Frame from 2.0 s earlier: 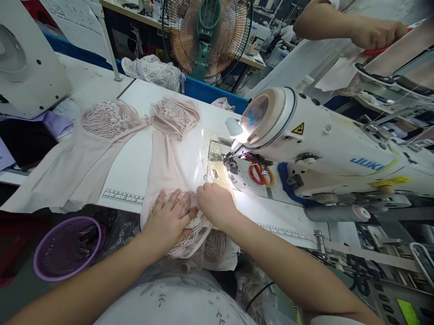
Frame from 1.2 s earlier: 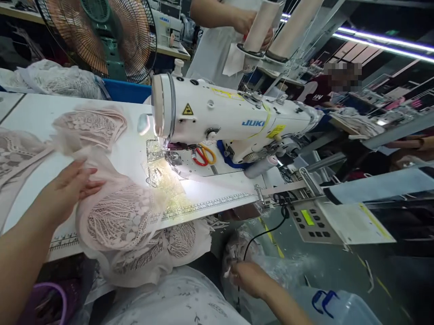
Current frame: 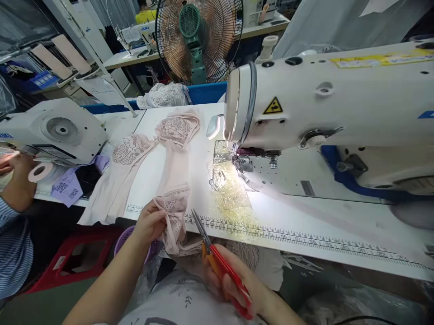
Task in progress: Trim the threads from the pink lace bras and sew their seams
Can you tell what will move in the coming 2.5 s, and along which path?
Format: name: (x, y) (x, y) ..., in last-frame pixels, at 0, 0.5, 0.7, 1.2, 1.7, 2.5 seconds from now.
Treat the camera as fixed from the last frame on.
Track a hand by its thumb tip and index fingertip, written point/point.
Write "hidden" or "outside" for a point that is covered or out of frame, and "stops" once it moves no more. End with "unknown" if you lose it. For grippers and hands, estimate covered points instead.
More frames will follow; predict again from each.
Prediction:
pink lace bra: (175, 209) (172, 208) (172, 207) (172, 208) (173, 208) (204, 219)
red and orange scissors: (217, 257) (198, 241) (197, 240) (198, 241) (197, 238) (305, 177)
left hand: (168, 211)/(168, 205) (166, 209)/(165, 207) (166, 209)/(164, 208) (166, 210)/(166, 207) (168, 213)/(169, 207) (213, 253)/(229, 241)
right hand: (223, 274)/(209, 268) (203, 245)/(191, 251) (204, 244)/(191, 250) (203, 244)/(191, 251) (200, 246)/(193, 250) (304, 178)/(316, 180)

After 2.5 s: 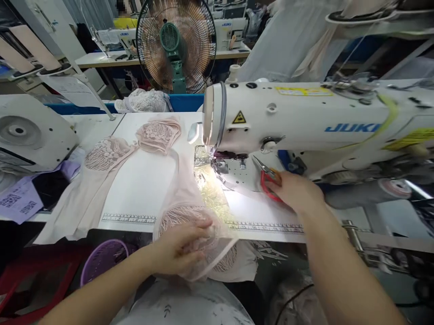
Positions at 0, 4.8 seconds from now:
pink lace bra: (186, 219) (197, 204)
red and orange scissors: (269, 177) (263, 169)
left hand: (196, 251)/(210, 237) (212, 188)/(209, 184)
right hand: (268, 178)/(276, 179) (211, 213)/(200, 194)

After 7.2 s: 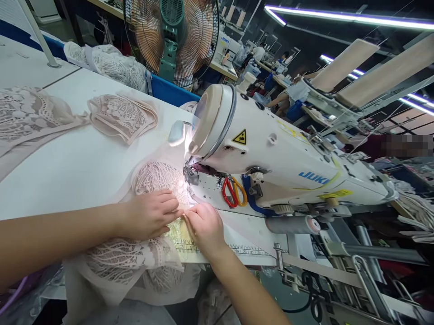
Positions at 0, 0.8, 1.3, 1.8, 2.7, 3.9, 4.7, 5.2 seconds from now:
pink lace bra: (144, 237) (145, 199) (145, 189) (147, 177) (141, 155) stops
pink lace bra: (31, 117) (31, 117) (31, 117) (31, 117) (31, 117) outside (111, 240) (104, 252)
left hand: (170, 227)/(182, 220) (175, 187)/(182, 192) (178, 179)/(183, 183) (176, 165)/(177, 168) (133, 175)/(143, 160) unknown
right hand: (187, 212)/(186, 219) (187, 205)/(182, 194) (186, 207)/(181, 193) (186, 204)/(182, 203) (182, 208)/(180, 200) outside/(99, 242) (153, 241)/(160, 247) (154, 249)/(159, 252)

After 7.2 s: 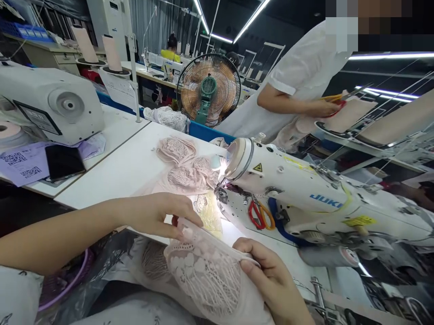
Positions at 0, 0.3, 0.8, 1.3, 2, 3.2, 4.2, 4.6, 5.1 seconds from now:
pink lace bra: (207, 271) (209, 276) (208, 241) (182, 208) (175, 211) (180, 205) (177, 202) stops
left hand: (183, 238)/(202, 227) (181, 235)/(198, 236) (175, 210)/(184, 214) (150, 217)/(156, 224) (139, 240)/(149, 233) (176, 260)/(180, 240) (175, 253)/(181, 231) (170, 238)/(178, 232) (166, 235)/(175, 228)
right hand: (241, 257)/(236, 264) (238, 265)/(234, 268) (245, 253)/(237, 247) (194, 234)/(190, 235) (186, 243)/(180, 241) (189, 234)/(184, 233) (186, 228)/(183, 230) (185, 230)/(180, 231) (183, 231)/(177, 230)

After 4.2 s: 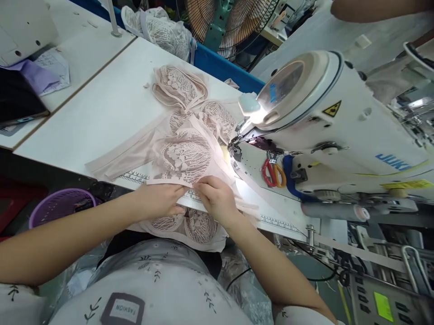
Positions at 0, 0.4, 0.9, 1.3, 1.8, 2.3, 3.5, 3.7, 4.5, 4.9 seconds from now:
left hand: (183, 210)/(188, 189) (179, 198)/(186, 191) (173, 194)/(183, 187) (171, 196)/(182, 187) (161, 180)/(164, 180) (141, 172)/(143, 177) (137, 176)/(140, 177) (137, 176)/(139, 176) (137, 172)/(138, 174) (136, 173)/(138, 174)
right hand: (197, 188)/(192, 189) (195, 189)/(188, 190) (193, 191)/(185, 189) (192, 194)/(183, 188) (193, 196)/(182, 190) (192, 197)/(182, 193) (194, 197)/(181, 192) stops

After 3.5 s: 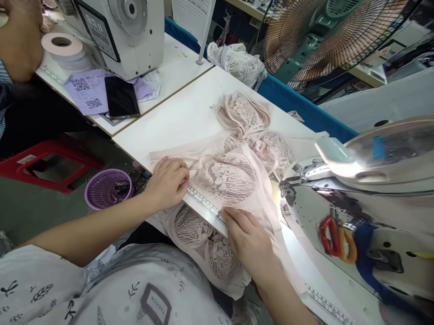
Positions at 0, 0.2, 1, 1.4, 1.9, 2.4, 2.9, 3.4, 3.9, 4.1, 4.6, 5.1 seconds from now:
pink lace bra: (227, 178) (228, 177) (233, 178) (232, 178) (231, 176) (258, 182) (244, 212) (250, 233) (232, 235) (247, 259) (243, 256) (255, 252)
left hand: (186, 181)/(187, 183) (185, 181)/(187, 182) (187, 178)/(188, 179) (185, 177)/(187, 179) (188, 182)/(189, 180) (216, 176)/(220, 174) unknown
right hand: (234, 223)/(221, 213) (233, 223)/(220, 212) (235, 222)/(221, 211) (235, 222)/(222, 212) (240, 217)/(224, 213) (292, 210)/(277, 208) (341, 232)/(321, 222) (275, 213)/(264, 210) (352, 252)/(337, 238) (339, 238)/(337, 231) (347, 234)/(343, 234) (312, 237)/(297, 236)

